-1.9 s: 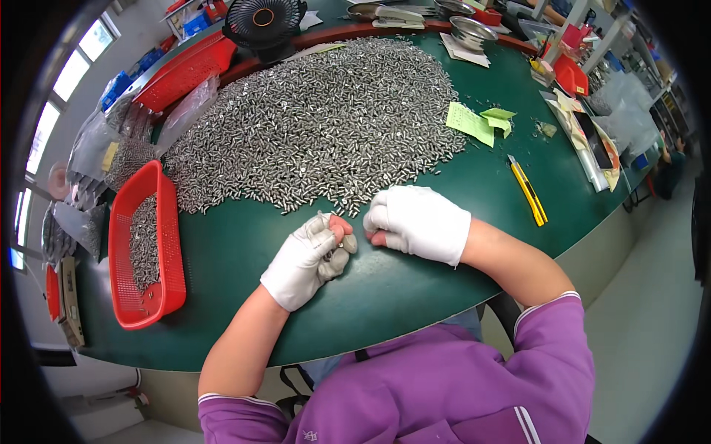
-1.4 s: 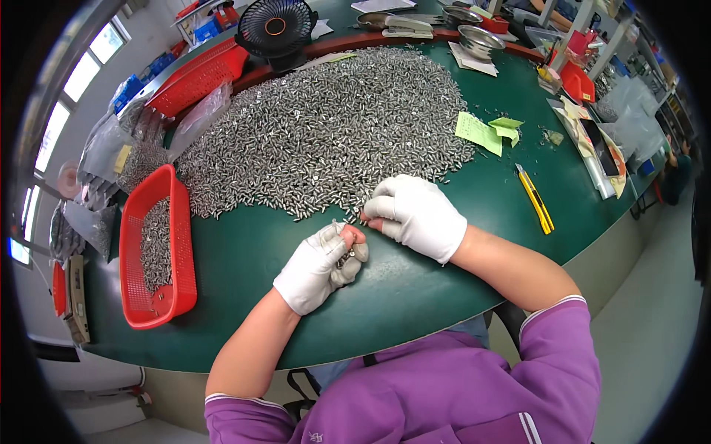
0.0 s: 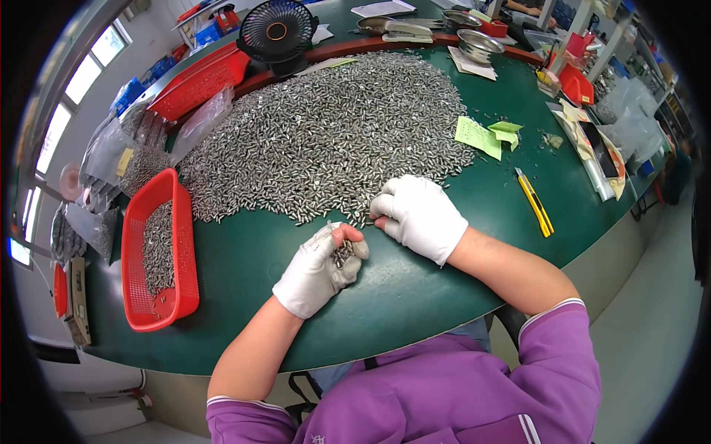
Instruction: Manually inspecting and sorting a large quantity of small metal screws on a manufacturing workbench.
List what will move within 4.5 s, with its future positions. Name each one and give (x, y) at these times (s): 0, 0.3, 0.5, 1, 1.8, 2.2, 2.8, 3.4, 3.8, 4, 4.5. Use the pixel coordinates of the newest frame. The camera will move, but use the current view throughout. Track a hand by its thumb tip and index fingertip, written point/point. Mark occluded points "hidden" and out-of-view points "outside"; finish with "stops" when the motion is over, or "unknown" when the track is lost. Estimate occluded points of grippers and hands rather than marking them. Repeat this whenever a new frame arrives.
left hand: (339, 228)/(358, 237) (336, 226)/(353, 234) (341, 230)/(354, 234) (349, 236)/(359, 237) (360, 245)/(361, 237) (346, 229)/(358, 240) (357, 237)/(362, 248) (355, 238)/(363, 248) (347, 233)/(357, 247) stops
right hand: (378, 224)/(378, 214) (382, 225)/(380, 216) (377, 226)/(377, 216) (372, 234)/(367, 223) (364, 247)/(363, 236) (387, 208)/(388, 200) (367, 247)/(365, 233) (368, 243)/(367, 230) (384, 210)/(391, 204) (394, 205)/(391, 202) (386, 224)/(382, 219)

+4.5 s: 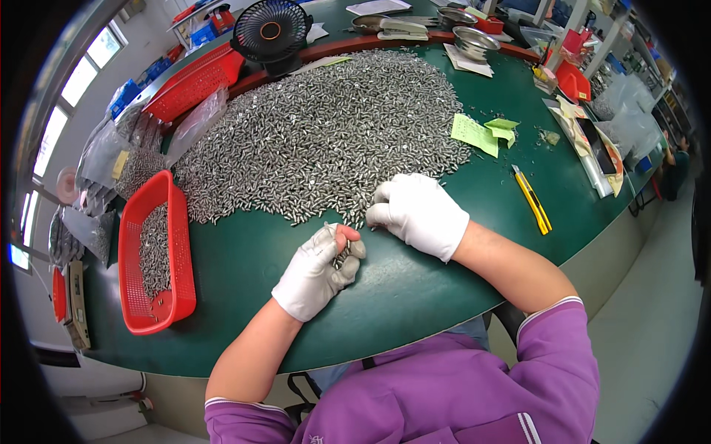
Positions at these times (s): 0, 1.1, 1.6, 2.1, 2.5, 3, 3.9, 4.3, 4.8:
left hand: (339, 236)/(352, 237) (340, 233)/(357, 241) (347, 240)/(356, 242) (347, 235)/(355, 246) (350, 238)/(358, 238) (345, 237)/(355, 243) (344, 235)/(353, 244) (337, 228)/(355, 235) (355, 245)/(359, 247)
right hand: (382, 224)/(378, 218) (396, 207)/(392, 205) (384, 224)/(385, 216) (382, 214)/(379, 206) (372, 226)/(376, 218) (386, 209)/(385, 202) (383, 212)/(381, 201) (381, 214)/(385, 207) (366, 239)/(361, 228)

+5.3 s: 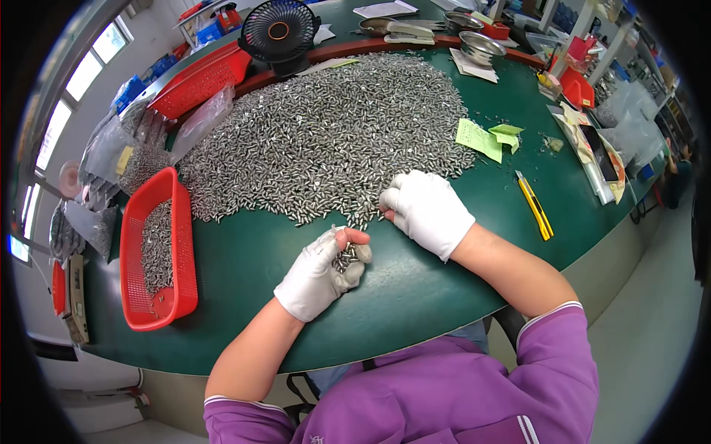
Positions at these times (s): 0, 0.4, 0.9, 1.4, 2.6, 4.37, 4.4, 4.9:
left hand: (344, 231)/(361, 240) (353, 243)/(359, 239) (349, 236)/(358, 242) (352, 240)/(361, 238) (347, 237)/(357, 239) (345, 235)/(352, 243) (345, 235)/(352, 243) (354, 243)/(361, 243)
right hand: (391, 213)/(392, 208) (379, 223)/(380, 215) (380, 228)/(374, 221) (370, 239)/(371, 227) (386, 221)/(387, 215) (389, 216)/(393, 208) (389, 218)/(393, 211) (367, 243)/(361, 231)

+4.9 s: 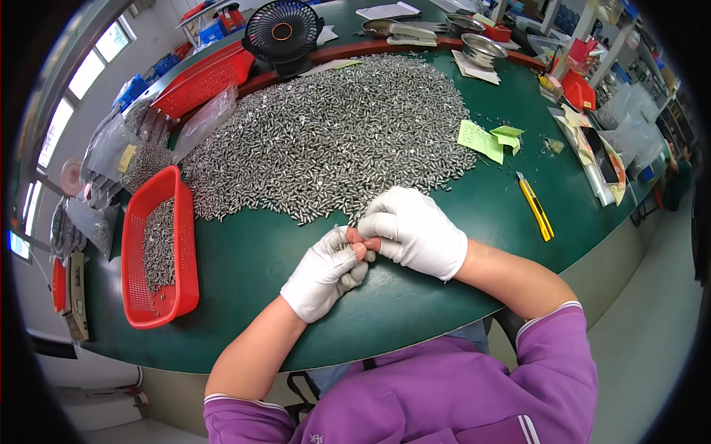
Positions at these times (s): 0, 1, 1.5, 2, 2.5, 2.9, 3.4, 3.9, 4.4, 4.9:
left hand: (356, 242)/(363, 243) (356, 239)/(363, 243) (346, 233)/(357, 240) (352, 239)/(360, 240) (346, 231)/(359, 239) (360, 245)/(361, 239) (345, 230)/(359, 238) (362, 247)/(363, 239) (354, 237)/(363, 245) (346, 231)/(362, 234)
right hand: (369, 242)/(363, 231) (367, 246)/(367, 231) (377, 226)/(379, 216) (366, 238)/(365, 229) (388, 212)/(394, 205) (364, 244)/(362, 237) (391, 214)/(393, 208) (363, 233)/(361, 234) (384, 212)/(382, 205) (384, 218)/(385, 212)

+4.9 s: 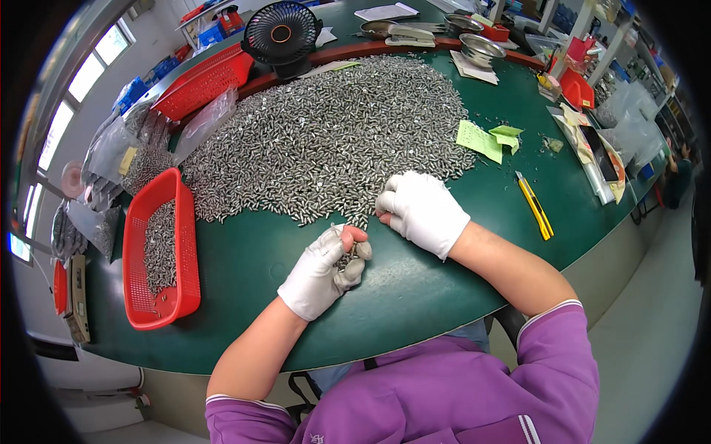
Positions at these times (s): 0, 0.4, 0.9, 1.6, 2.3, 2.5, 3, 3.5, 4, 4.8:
left hand: (346, 231)/(362, 234) (358, 239)/(362, 243) (347, 231)/(364, 237) (350, 234)/(360, 245) (352, 241)/(358, 239) (358, 245)/(363, 242) (347, 235)/(361, 244) (357, 242)/(364, 245) (348, 235)/(362, 242) (352, 236)/(365, 244)
right hand: (384, 218)/(385, 212) (371, 236)/(368, 226) (378, 223)/(380, 213) (390, 204)/(391, 196) (378, 223)/(378, 212) (369, 246)/(365, 234) (379, 220)/(379, 211) (370, 245)/(366, 232) (396, 212)/(397, 206) (393, 206)/(392, 199)

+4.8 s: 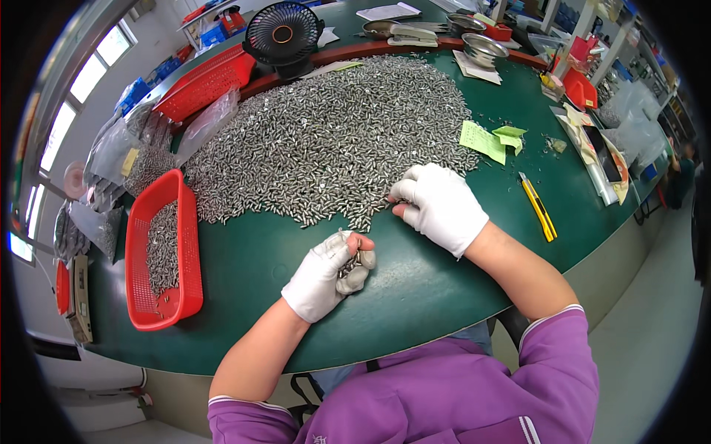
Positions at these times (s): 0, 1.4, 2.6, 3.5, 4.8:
right hand: (396, 207)/(395, 200) (399, 214)/(399, 204) (381, 222)/(379, 211) (371, 246)/(369, 232) (384, 220)/(380, 212)

